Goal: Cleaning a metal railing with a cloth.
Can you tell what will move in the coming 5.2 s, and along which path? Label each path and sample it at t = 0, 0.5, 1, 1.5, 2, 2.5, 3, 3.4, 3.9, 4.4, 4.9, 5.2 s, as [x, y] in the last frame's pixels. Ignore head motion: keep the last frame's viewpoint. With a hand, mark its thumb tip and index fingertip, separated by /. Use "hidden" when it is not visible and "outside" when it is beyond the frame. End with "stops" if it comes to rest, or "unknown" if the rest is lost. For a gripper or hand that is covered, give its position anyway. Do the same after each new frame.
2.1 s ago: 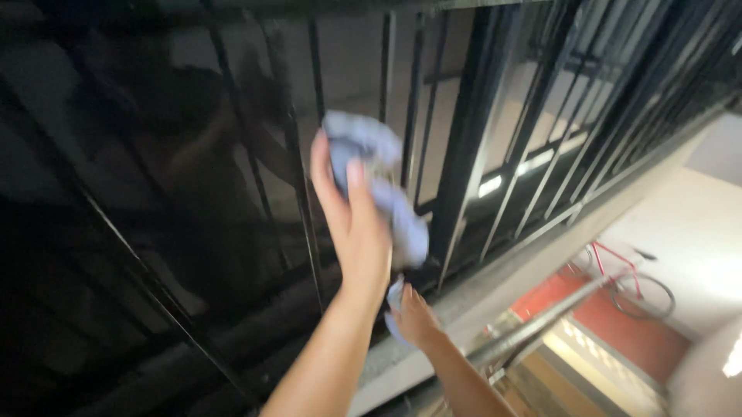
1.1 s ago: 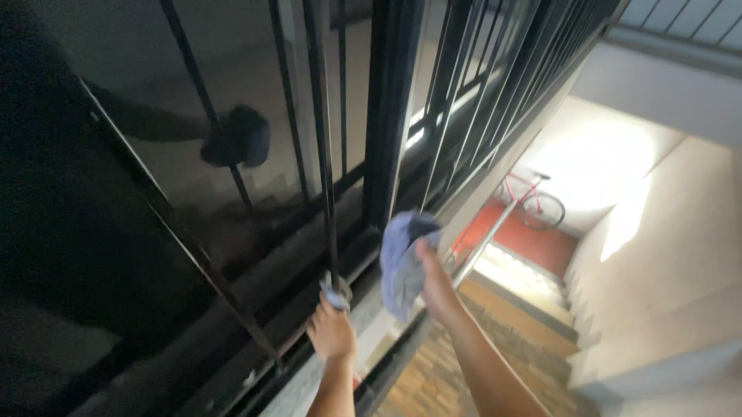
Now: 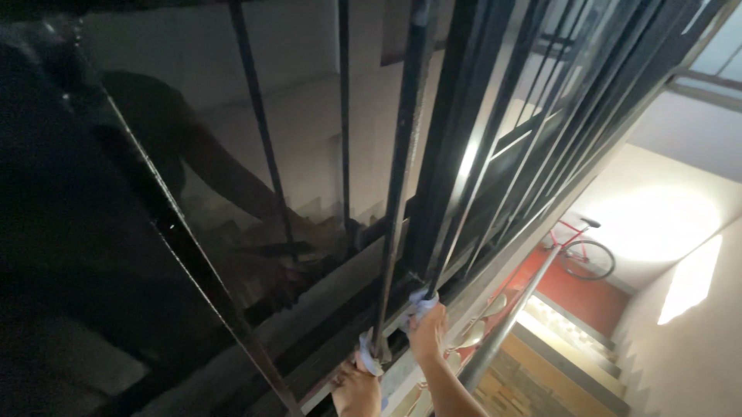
light blue-grey cloth: [370, 353] [352, 329] [420, 218] [463, 55] [425, 268] [411, 345] [419, 320] [432, 282] [460, 60] [419, 277] [408, 305] [408, 305]
light blue-grey cloth with dark patch: [421, 308] [436, 367] [463, 329] [477, 301] [501, 300] [500, 107] [430, 287] [454, 309] [463, 357] [483, 301] [501, 81] [473, 186]
left hand: [378, 377]/[352, 353] [352, 356]/[339, 335] [407, 209]/[399, 222] [471, 64]/[441, 50] [428, 283]/[418, 268] [409, 367]/[405, 344] [431, 377]/[420, 341] [437, 332]/[444, 290] [476, 74]/[426, 53] [424, 288]/[403, 272] [418, 311]/[397, 299] [421, 310]/[403, 298]
right hand: [416, 315]/[428, 294] [428, 356]/[429, 351] [492, 314]/[470, 313] [514, 289]/[488, 283] [547, 292]/[511, 272] [516, 88]/[530, 70] [428, 287]/[445, 278] [411, 295]/[422, 277] [455, 336]/[453, 331] [492, 270]/[498, 271] [516, 57]/[561, 36] [469, 192]/[488, 181]

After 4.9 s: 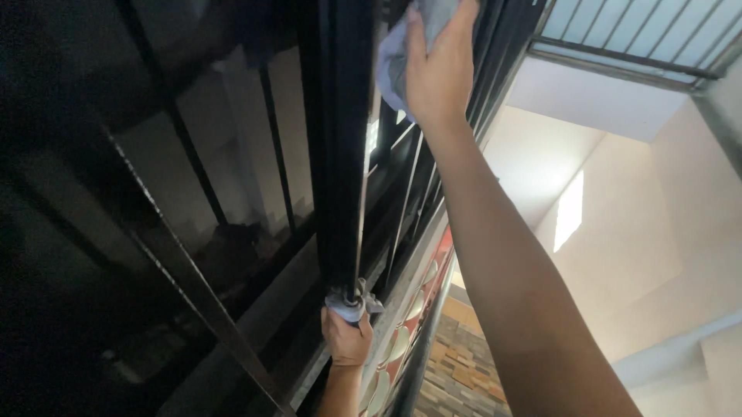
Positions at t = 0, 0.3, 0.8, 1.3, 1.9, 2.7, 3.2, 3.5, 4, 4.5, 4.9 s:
light blue-grey cloth: [351, 305] [350, 307] [343, 310] [346, 317] [343, 314] [344, 312] [344, 306] [341, 309] [333, 290] outside outside
light blue-grey cloth with dark patch: [408, 52] [398, 172] [400, 166] [387, 194] [402, 78] [395, 303] [403, 407] outside [458, 410] [413, 349] outside
left hand: [362, 310]/[339, 301] [364, 310]/[344, 300] [356, 318]/[336, 307] [360, 319]/[341, 308] [355, 315]/[338, 304] [356, 315]/[329, 303] [356, 312]/[326, 304] [355, 310]/[322, 303] [348, 305]/[320, 300] outside outside
right hand: [419, 22]/outside [395, 179]/[413, 165] [390, 158]/[421, 132] [386, 195]/[399, 184] [386, 77]/[430, 34] [387, 318]/[398, 290] [411, 407]/[406, 374] outside/[461, 407] [468, 368]/[436, 351] [399, 331]/[368, 312] outside

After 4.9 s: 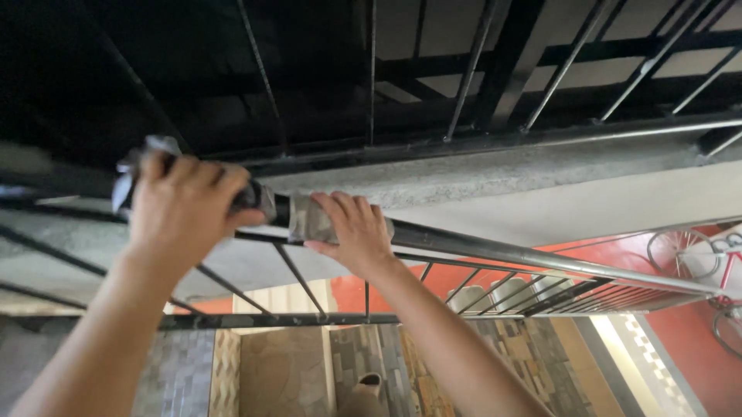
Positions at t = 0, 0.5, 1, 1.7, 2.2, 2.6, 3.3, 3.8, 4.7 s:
light blue-grey cloth: [174, 180] [241, 251] [372, 279] [438, 244] [441, 220] [426, 217] [471, 219] [497, 125] [469, 113]
light blue-grey cloth with dark patch: [319, 219] [364, 250] [443, 276] [491, 252] [476, 223] [470, 216] [479, 211] [585, 120] [510, 95]
left hand: [262, 216]/[236, 172] [312, 260]/[316, 224] [426, 264]/[417, 253] [485, 237]/[480, 234] [489, 225]/[486, 217] [478, 238]/[476, 208] [495, 225]/[496, 218] [532, 143]/[496, 113] [492, 139]/[457, 103]
right hand: [307, 247]/[316, 193] [361, 279]/[369, 224] [424, 284]/[433, 253] [480, 269]/[486, 233] [471, 241]/[483, 212] [467, 237]/[474, 205] [467, 233]/[482, 205] [547, 139]/[554, 136] [499, 129]/[508, 97]

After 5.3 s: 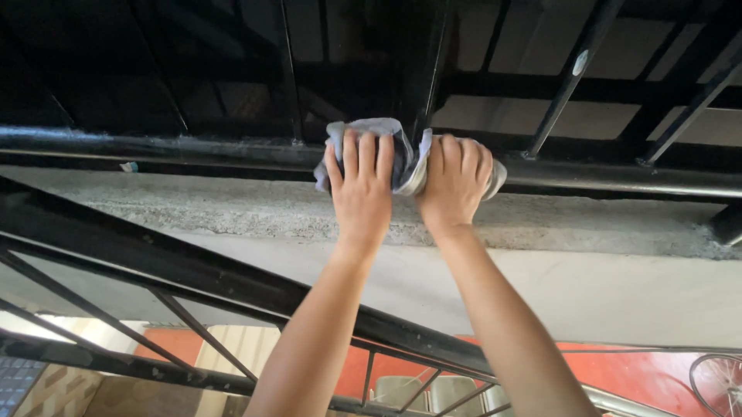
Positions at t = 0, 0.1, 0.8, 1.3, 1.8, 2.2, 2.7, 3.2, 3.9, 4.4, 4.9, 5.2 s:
light blue-grey cloth: [365, 145] [368, 149] [379, 174] [341, 158] [349, 181] [249, 162] [221, 167] [357, 247] [470, 169] [480, 167] [502, 150] [500, 151]
light blue-grey cloth with dark patch: [452, 166] [454, 169] [457, 186] [437, 162] [429, 186] [332, 165] [314, 166] [450, 203] [547, 167] [551, 181] stops
left hand: [381, 154]/[388, 133] [378, 166]/[390, 138] [407, 201]/[400, 173] [407, 202]/[402, 152] [362, 190]/[379, 151] [273, 163]/[273, 129] [279, 161]/[276, 137] [368, 236]/[366, 180] [471, 207]/[476, 141] [516, 201]/[479, 157] [522, 180]/[485, 151] [514, 176]/[480, 147]
right hand: [430, 152]/[429, 133] [432, 158]/[429, 139] [418, 221]/[428, 181] [416, 201]/[433, 165] [390, 192]/[397, 161] [310, 147]/[296, 121] [321, 177]/[295, 139] [451, 222]/[481, 171] [506, 207]/[526, 130] [524, 217]/[516, 169] [520, 205]/[524, 164] [518, 203]/[530, 166]

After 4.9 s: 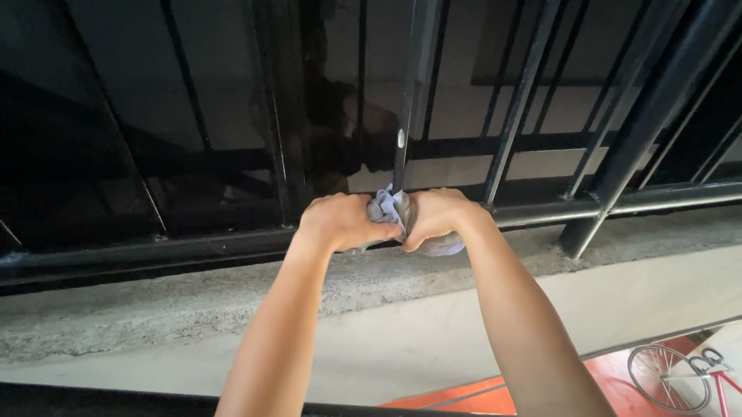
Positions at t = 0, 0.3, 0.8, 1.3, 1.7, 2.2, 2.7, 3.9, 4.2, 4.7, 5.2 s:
light blue-grey cloth: [380, 212] [381, 212] [380, 218] [370, 213] [360, 202] [370, 209] [363, 209] [449, 207] [444, 213] [451, 211] [455, 213]
light blue-grey cloth with dark patch: [429, 232] [432, 231] [438, 215] [436, 217] [450, 191] outside [400, 148] [491, 54] [467, 158] [494, 216] [517, 223]
left hand: [398, 237]/[369, 213] [396, 233]/[366, 210] [393, 234]/[366, 209] [391, 235]/[370, 201] [390, 231]/[369, 197] [394, 230]/[373, 198] [395, 236]/[375, 199] [460, 228]/[429, 196] [454, 233]/[432, 200] [456, 232]/[438, 193] [456, 236]/[439, 200]
right hand: [406, 259]/[408, 219] [406, 257]/[414, 220] [409, 244]/[415, 206] [411, 224]/[408, 198] [409, 201]/[437, 185] outside [383, 141]/[422, 124] [492, 40]/[525, 22] [459, 158]/[493, 142] [484, 251]/[494, 187] [513, 252]/[492, 211]

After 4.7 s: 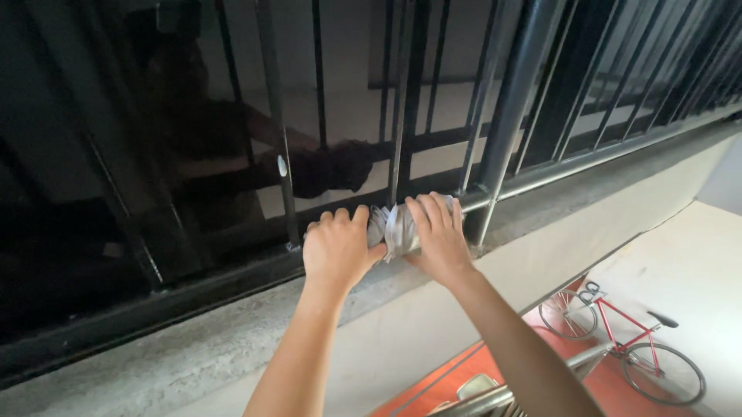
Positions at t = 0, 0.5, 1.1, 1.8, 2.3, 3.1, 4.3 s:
light blue-grey cloth: [373, 228] [378, 230] [378, 224] [415, 215] [407, 217] stops
light blue-grey cloth with dark patch: [414, 225] [435, 227] [424, 214] [483, 127] [468, 38] [529, 31] [459, 239]
left hand: [382, 249]/[358, 213] [384, 253]/[360, 220] [383, 250]/[363, 211] [435, 239]/[425, 194] [435, 231]/[415, 201] [434, 229]/[417, 198] [432, 229]/[423, 194]
right hand: [411, 259]/[409, 198] [437, 257]/[411, 220] [426, 237]/[422, 195] [475, 110]/[535, 112] [462, 40]/[496, 20] [511, 32]/[564, 13] [444, 240]/[476, 227]

